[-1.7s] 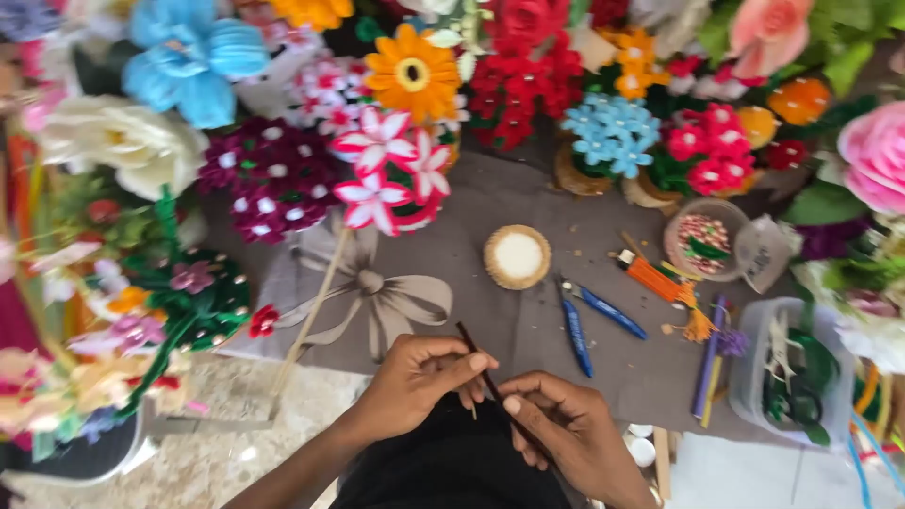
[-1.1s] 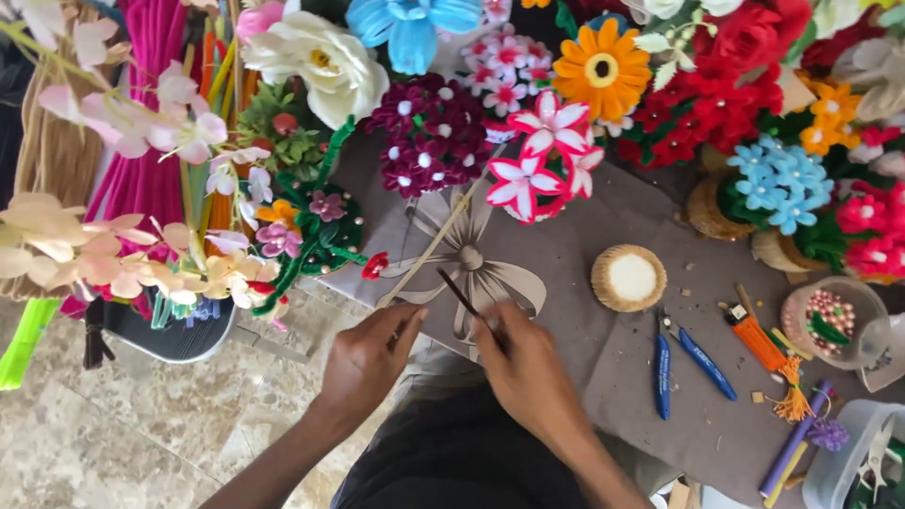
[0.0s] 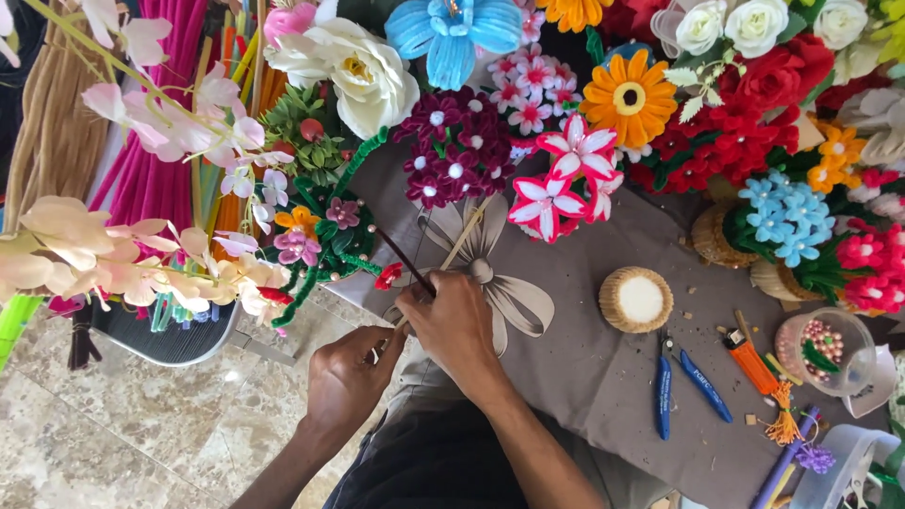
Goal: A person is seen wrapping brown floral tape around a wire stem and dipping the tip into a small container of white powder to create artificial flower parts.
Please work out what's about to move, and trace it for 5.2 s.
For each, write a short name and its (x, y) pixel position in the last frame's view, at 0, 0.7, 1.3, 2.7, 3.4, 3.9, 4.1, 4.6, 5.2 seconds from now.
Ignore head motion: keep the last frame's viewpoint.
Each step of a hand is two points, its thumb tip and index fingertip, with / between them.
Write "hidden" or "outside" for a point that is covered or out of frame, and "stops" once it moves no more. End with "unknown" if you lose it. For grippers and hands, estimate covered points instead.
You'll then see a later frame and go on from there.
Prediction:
dark brown pipe cleaner: (407, 263) (424, 380) (547, 448) (849, 428) outside (720, 396) (716, 382) (709, 356) (718, 342)
thin green floral wire: hidden (428, 348) (494, 425) (746, 378) (674, 359) (707, 341) (715, 334) (722, 325) (723, 329)
short wooden stick: hidden hidden hidden hidden (569, 378) (623, 374) (633, 370) (646, 355) (640, 347)
left hand: (402, 331)/(394, 339) (406, 328)/(389, 353) (383, 345)/(347, 368) (735, 386)/(742, 402) (635, 363)/(634, 373) (687, 344)/(684, 352) (695, 333)/(693, 335) (703, 322)/(702, 329) (700, 340)/(701, 325)
right hand: (403, 293)/(426, 316) (414, 413)/(447, 425) (496, 478)/(509, 487) (788, 369)/(749, 361) outside/(897, 387) (715, 406)/(710, 397) (711, 394)/(713, 376) (709, 375)/(696, 364) (719, 345)/(714, 342)

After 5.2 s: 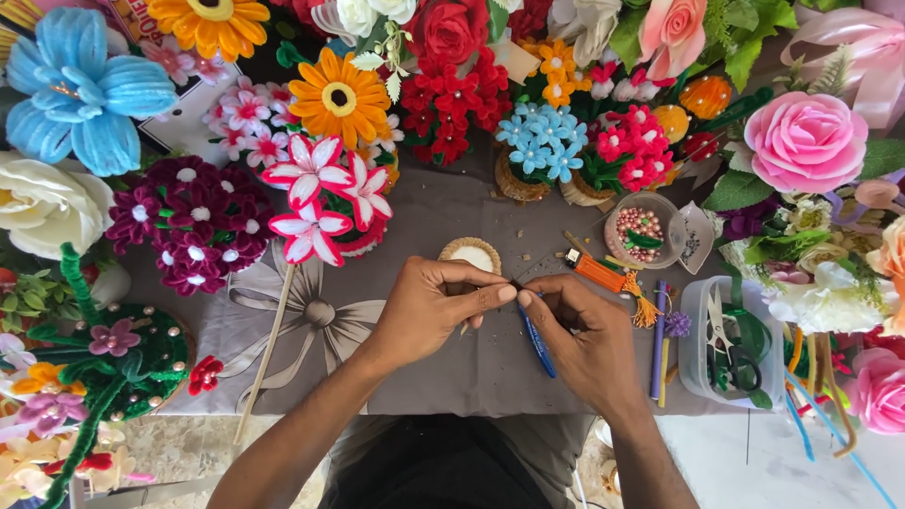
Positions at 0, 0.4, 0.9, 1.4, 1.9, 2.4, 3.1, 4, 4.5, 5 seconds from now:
dark brown pipe cleaner: (523, 290) (520, 286) (519, 285) (518, 290) (507, 348) (491, 344) (508, 331) (505, 305) (507, 281) (513, 288)
thin green floral wire: (523, 276) (524, 275) (523, 275) (524, 282) (513, 411) (490, 293) (484, 288) (500, 331) (506, 338) (511, 345)
left hand: (507, 296)/(508, 280) (507, 282)/(513, 280) (508, 276)/(514, 281) (505, 285)/(510, 291) (490, 408)/(484, 413) (475, 304)/(475, 310) (465, 299)/(465, 304) (475, 334)/(478, 334) (457, 271)/(463, 268) (468, 315)/(470, 319)
right hand: (524, 293)/(520, 291) (524, 288)/(518, 288) (524, 289)/(518, 291) (521, 294)/(513, 295) (516, 337)/(505, 347) (505, 377)/(493, 361) (522, 360)/(532, 360) (528, 294)/(515, 301) (534, 306)/(526, 318) (553, 284)/(537, 293)

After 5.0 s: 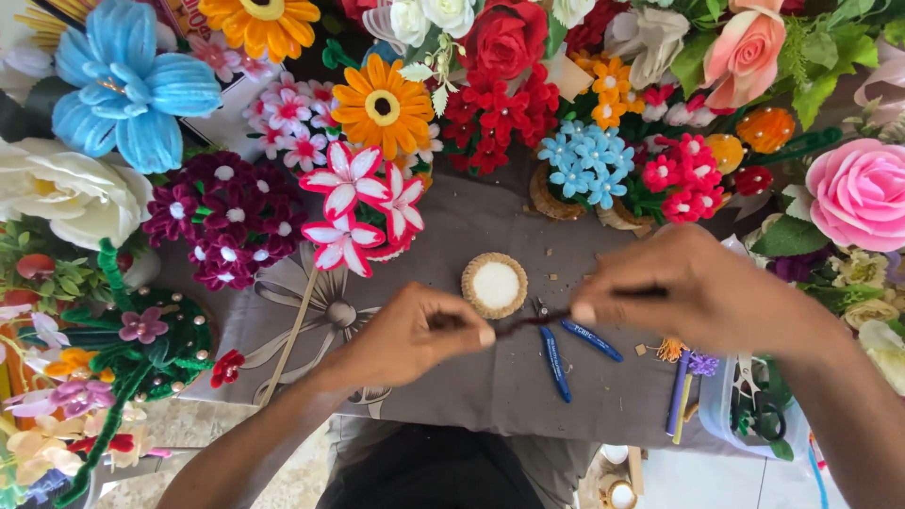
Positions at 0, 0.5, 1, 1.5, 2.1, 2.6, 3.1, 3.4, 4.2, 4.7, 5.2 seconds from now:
dark brown pipe cleaner: (544, 318) (548, 338) (537, 333) (543, 328) (548, 307) (566, 332) (551, 325) (566, 295) (554, 308) (548, 306) (563, 354)
left hand: (494, 338)/(495, 340) (508, 384)/(506, 387) (498, 335)/(500, 338) (485, 307)/(491, 307) (482, 297)/(489, 300) (512, 364)/(514, 364) (503, 333)/(505, 339) (501, 316)/(509, 320) (529, 332)/(532, 299) (535, 303)/(550, 304) (529, 380)/(534, 382)
right hand: (590, 324)/(571, 329) (579, 301)/(561, 309) (574, 356)/(557, 361) (587, 389)/(575, 380) (601, 357)/(577, 348) (599, 313)/(576, 314) (583, 345)/(565, 348) (582, 314)/(552, 312) (565, 323)/(552, 324) (559, 324)/(545, 319) (591, 337)/(577, 342)

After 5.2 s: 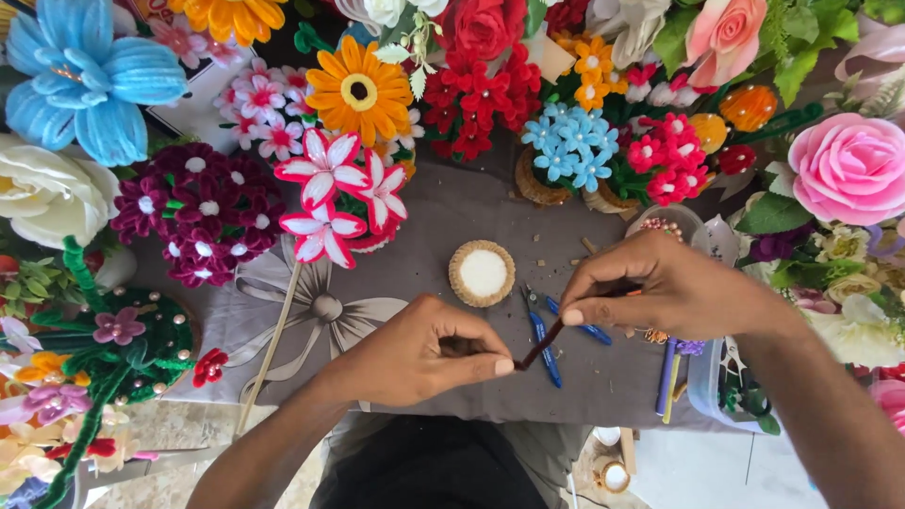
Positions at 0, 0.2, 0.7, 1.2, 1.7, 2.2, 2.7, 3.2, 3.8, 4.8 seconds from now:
dark brown pipe cleaner: (546, 341) (532, 324) (540, 321) (529, 328) (523, 309) (525, 297) (534, 316) (546, 351) (534, 305) (528, 285)
left hand: (511, 368)/(518, 370) (501, 317)/(502, 331) (507, 356)/(509, 362) (499, 330)/(502, 335) (481, 291)/(484, 302) (476, 295)/(481, 303) (487, 338)/(488, 349) (497, 376)/(497, 383) (488, 321)/(498, 318) (506, 287)/(515, 283)
right hand: (573, 322)/(560, 328) (562, 359)/(547, 350) (579, 292)/(569, 299) (566, 329)/(550, 333) (553, 363)/(543, 366) (583, 348)/(561, 340) (597, 300)/(578, 299) (577, 300)/(563, 308) (578, 336)/(556, 330) (589, 337)/(569, 324)

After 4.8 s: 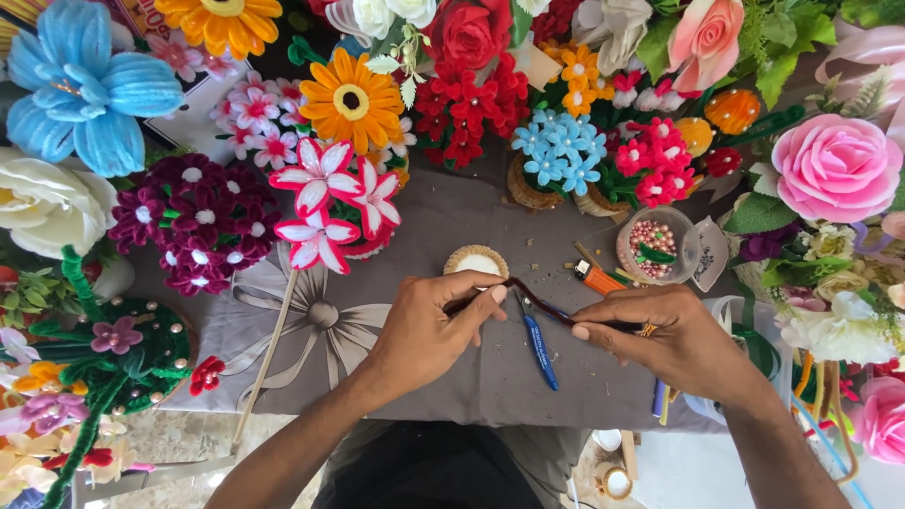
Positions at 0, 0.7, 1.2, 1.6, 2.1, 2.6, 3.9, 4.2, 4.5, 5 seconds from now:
dark brown pipe cleaner: (523, 290) (522, 319) (529, 332) (519, 309) (527, 321) (526, 328) (539, 356) (523, 322) (524, 301) (527, 277)
left hand: (502, 293)/(510, 289) (492, 347)/(499, 361) (499, 342)/(510, 348) (482, 302)/(490, 314) (481, 343)/(486, 358) (494, 331)/(508, 336) (495, 356)/(506, 365) (485, 329)/(490, 347) (483, 311)/(496, 316) (509, 302)/(524, 303)
right hand: (584, 341)/(564, 328) (561, 286)/(538, 280) (568, 326)/(552, 328) (579, 358)/(554, 342) (580, 303)/(553, 299) (559, 325)/(540, 322) (570, 333)/(551, 330) (574, 315)/(558, 308) (570, 335)/(551, 328) (595, 316)/(572, 301)

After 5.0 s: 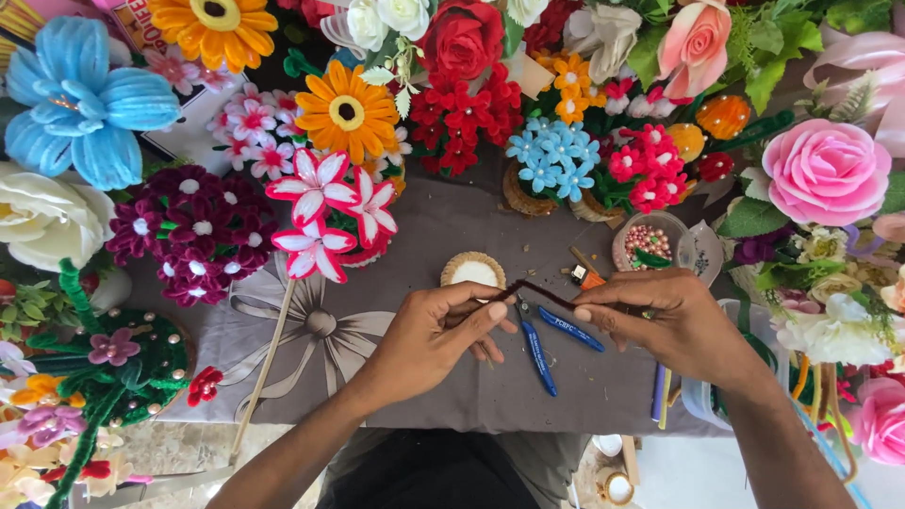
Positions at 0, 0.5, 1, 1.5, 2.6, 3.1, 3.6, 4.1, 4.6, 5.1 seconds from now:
dark brown pipe cleaner: (520, 284) (521, 291) (532, 351) (512, 295) (538, 365) (516, 292) (525, 343) (540, 368) (517, 303) (521, 296)
left hand: (503, 310)/(518, 310) (509, 300)/(517, 306) (513, 354)/(518, 370) (492, 298)/(504, 308) (516, 370)/(527, 369) (495, 302)/(505, 296) (498, 344)/(512, 353) (509, 363)/(525, 373) (494, 313)/(500, 323) (508, 303)/(522, 296)
right hand: (589, 322)/(566, 307) (583, 330)/(563, 320) (564, 299)/(543, 297) (567, 339)/(546, 333) (564, 321)/(555, 325) (567, 337)/(553, 328) (559, 318)/(549, 319) (572, 336)/(560, 341) (561, 342)/(549, 326) (566, 326)/(556, 322)

